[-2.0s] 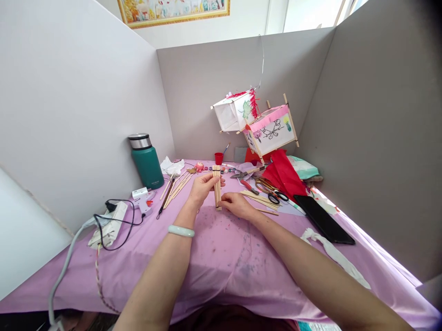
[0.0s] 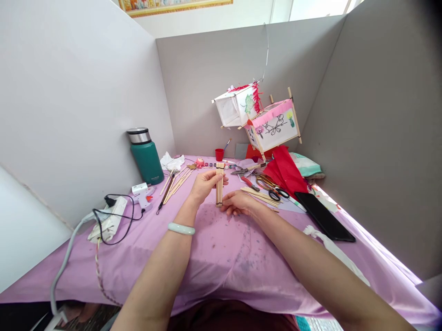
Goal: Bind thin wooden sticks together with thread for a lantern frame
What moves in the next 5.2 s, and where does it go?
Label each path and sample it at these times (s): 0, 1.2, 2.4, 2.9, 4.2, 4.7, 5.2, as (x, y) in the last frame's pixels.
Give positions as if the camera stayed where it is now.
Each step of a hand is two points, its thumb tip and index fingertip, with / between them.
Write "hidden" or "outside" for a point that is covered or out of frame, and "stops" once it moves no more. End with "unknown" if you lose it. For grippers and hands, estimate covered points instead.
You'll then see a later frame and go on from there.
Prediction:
pair of wooden sticks with black ties: (221, 184) (221, 184) (243, 166) (244, 166) (243, 167) (242, 165) (242, 163)
left hand: (224, 175)/(225, 176) (224, 174)/(224, 175) (231, 181)/(227, 181) (233, 186)/(229, 182) (232, 188)/(229, 186) stops
right hand: (222, 204)/(220, 203) (218, 205)/(218, 202) (231, 178)/(232, 179) (235, 177)/(232, 179) (234, 178)/(233, 181) (232, 177)/(233, 179) (226, 180)/(231, 182)

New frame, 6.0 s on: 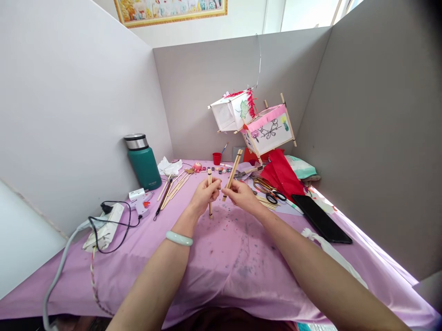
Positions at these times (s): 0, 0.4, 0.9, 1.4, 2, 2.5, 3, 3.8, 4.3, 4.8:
pair of wooden sticks with black ties: (232, 175) (224, 189) (222, 188) (220, 189) (220, 190) stops
right hand: (222, 189)/(225, 190) (219, 204)/(218, 205) (217, 205)/(217, 207) (216, 206)/(217, 209) (215, 206)/(217, 210) (221, 209)/(218, 211) (217, 211)/(219, 213) (224, 175)/(222, 170) stops

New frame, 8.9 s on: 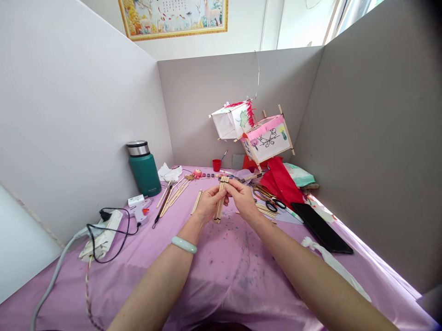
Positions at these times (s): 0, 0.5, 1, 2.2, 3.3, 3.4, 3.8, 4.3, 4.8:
bunch of tied wooden stick pairs: (197, 202) (197, 202) (197, 202) (197, 202) (197, 202) (197, 202) (199, 203) (201, 202) (208, 192)
left hand: (227, 189)/(229, 192) (227, 190)/(228, 192) (227, 190)/(228, 192) (227, 195)/(228, 198) (230, 201)/(230, 205) (228, 201)/(229, 204) (200, 203)/(196, 199) (205, 206)/(203, 203) (215, 195)/(213, 193)
right hand: (225, 184)/(220, 186) (225, 184)/(222, 189) (225, 184)/(223, 190) (221, 189)/(216, 187) (220, 193)/(217, 193) (220, 193)/(217, 194) (221, 191)/(219, 192) stops

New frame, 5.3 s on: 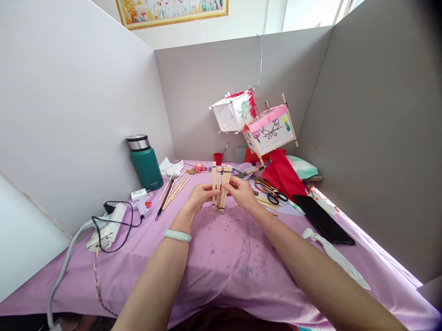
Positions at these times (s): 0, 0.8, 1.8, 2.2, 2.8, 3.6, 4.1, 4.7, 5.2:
left hand: (223, 191)/(223, 187) (222, 192)/(222, 190) (223, 200)/(223, 196) (222, 200)/(221, 197) (217, 192)/(214, 193) (219, 173)/(220, 173) (221, 170)/(216, 171) (218, 181)/(219, 178) (216, 210)/(218, 208)
right hand: (223, 185)/(222, 185) (222, 186)/(221, 188) (220, 186)/(218, 188) (218, 188)/(217, 186) (214, 188)/(212, 186) stops

